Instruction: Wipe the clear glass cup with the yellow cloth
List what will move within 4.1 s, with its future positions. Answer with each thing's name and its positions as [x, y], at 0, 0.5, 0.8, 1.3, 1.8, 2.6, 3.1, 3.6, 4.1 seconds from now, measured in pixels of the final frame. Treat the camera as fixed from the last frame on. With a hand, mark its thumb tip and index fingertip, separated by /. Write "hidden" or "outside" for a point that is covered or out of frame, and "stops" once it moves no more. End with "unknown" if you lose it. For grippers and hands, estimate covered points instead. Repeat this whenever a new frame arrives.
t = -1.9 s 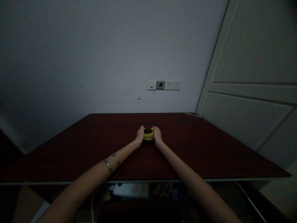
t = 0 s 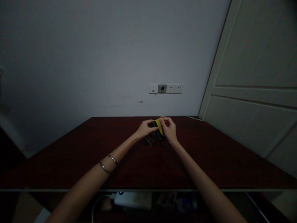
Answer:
yellow cloth with dark trim: [160, 128] [160, 129] [166, 129] [167, 129] [165, 131] [166, 132] [166, 131] [157, 128] [152, 133]
clear glass cup: [150, 140] [150, 140] [150, 140] [150, 140] [150, 140] [149, 139] [149, 133] stops
left hand: [159, 128]/[159, 122] [156, 126]/[155, 122] [150, 138]/[149, 127] [151, 147]/[149, 135] [152, 147]/[151, 137] [152, 145]/[151, 138] [153, 140]/[149, 130] [154, 142]/[153, 133] [153, 142]/[153, 131]
right hand: [162, 120]/[162, 121] [160, 130]/[161, 125] [165, 128]/[166, 127] [166, 128]/[167, 128] [165, 130]/[166, 129] [165, 131]/[167, 129] [165, 131]/[167, 128] [161, 131]/[155, 124] [158, 137]/[150, 137]

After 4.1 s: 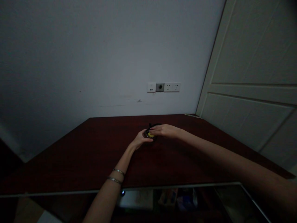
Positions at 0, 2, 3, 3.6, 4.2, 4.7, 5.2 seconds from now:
yellow cloth with dark trim: [151, 133] [163, 126] [152, 125] [147, 135] [146, 134] [146, 136] [151, 130]
left hand: [153, 141]/[152, 130] [153, 136]/[149, 127] [140, 125]/[151, 130] [145, 129]/[150, 137] [141, 127]/[147, 133] [139, 127]/[145, 130] [141, 127]/[150, 133]
right hand: [157, 136]/[149, 136] [166, 126]/[162, 124] [157, 130]/[150, 122] [153, 141]/[146, 142] [151, 139]/[145, 136] [147, 136]/[144, 138] [156, 130]/[150, 129]

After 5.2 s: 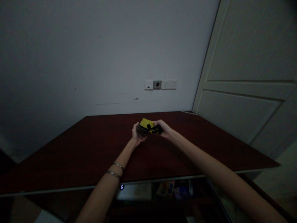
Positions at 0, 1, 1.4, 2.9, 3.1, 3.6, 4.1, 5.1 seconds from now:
yellow cloth with dark trim: [148, 126] [144, 130] [143, 131] [143, 131] [143, 131] [144, 132] [153, 122] [145, 132]
right hand: [153, 125]/[148, 125] [148, 135]/[143, 134] [145, 133]/[144, 133] [148, 134]/[141, 133] [148, 137]/[141, 133] [145, 134]/[142, 135] [157, 125]/[149, 119] [151, 137]/[148, 136]

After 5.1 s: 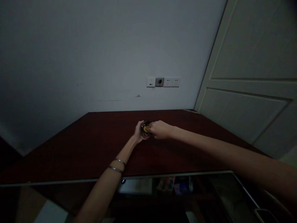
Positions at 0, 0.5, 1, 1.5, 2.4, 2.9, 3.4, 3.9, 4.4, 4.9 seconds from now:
yellow cloth with dark trim: [147, 129] [148, 127] [160, 121] [157, 126] [144, 128] [146, 129] [155, 127] [156, 124] [157, 121] [144, 128]
clear glass cup: [145, 129] [143, 128] [145, 124] [143, 125] [142, 127] [143, 127] [141, 124] [147, 124] [144, 125] [143, 127]
left hand: [143, 121]/[147, 128] [139, 120]/[146, 125] [140, 120]/[146, 121] [137, 120]/[143, 119] [140, 121]/[143, 121] [140, 121]/[145, 121] [136, 119]/[140, 118] [142, 121]/[146, 120] [139, 122]/[144, 120] [140, 121]/[143, 120]
right hand: [153, 134]/[150, 133] [149, 128]/[145, 130] [161, 122]/[160, 118] [158, 127]/[156, 121] [148, 132]/[143, 130] [146, 131]/[143, 131] [156, 126]/[155, 122] [155, 126]/[156, 118] [159, 125]/[158, 116] [149, 134]/[142, 128]

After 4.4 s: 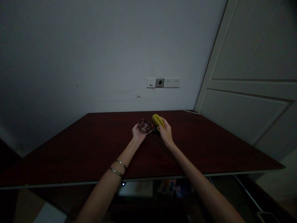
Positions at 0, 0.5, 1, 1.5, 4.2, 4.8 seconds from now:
yellow cloth with dark trim: [158, 122] [145, 129] [145, 130] [153, 123] [139, 134] [149, 122]
clear glass cup: [145, 126] [143, 128] [144, 128] [144, 128] hidden [149, 131]
right hand: [160, 126]/[158, 117] [149, 135]/[142, 130] [146, 133]/[143, 135] [157, 124]/[154, 122] [148, 141]/[138, 132] [156, 129]/[147, 120]

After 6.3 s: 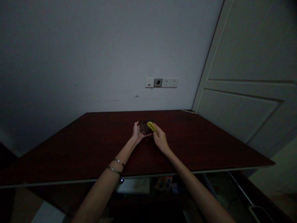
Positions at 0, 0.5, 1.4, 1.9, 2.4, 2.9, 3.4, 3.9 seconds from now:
yellow cloth with dark trim: [152, 128] [153, 127] [150, 131] [158, 133] [156, 121] [148, 123] stops
clear glass cup: [145, 128] [146, 127] [147, 126] [149, 127] [151, 126] [146, 127] stops
left hand: [139, 122]/[146, 123] [144, 123]/[148, 123] [145, 122]/[147, 123] [151, 125]/[151, 123] [153, 131]/[150, 121] [150, 130]/[148, 121] [149, 129]/[146, 120] [150, 131]/[147, 121]
right hand: [155, 133]/[152, 123] [152, 132]/[153, 122] [150, 134]/[152, 123] [157, 129]/[156, 124] [156, 120]/[154, 114] [146, 125]/[144, 120] [145, 125]/[143, 121] [147, 123]/[145, 120]

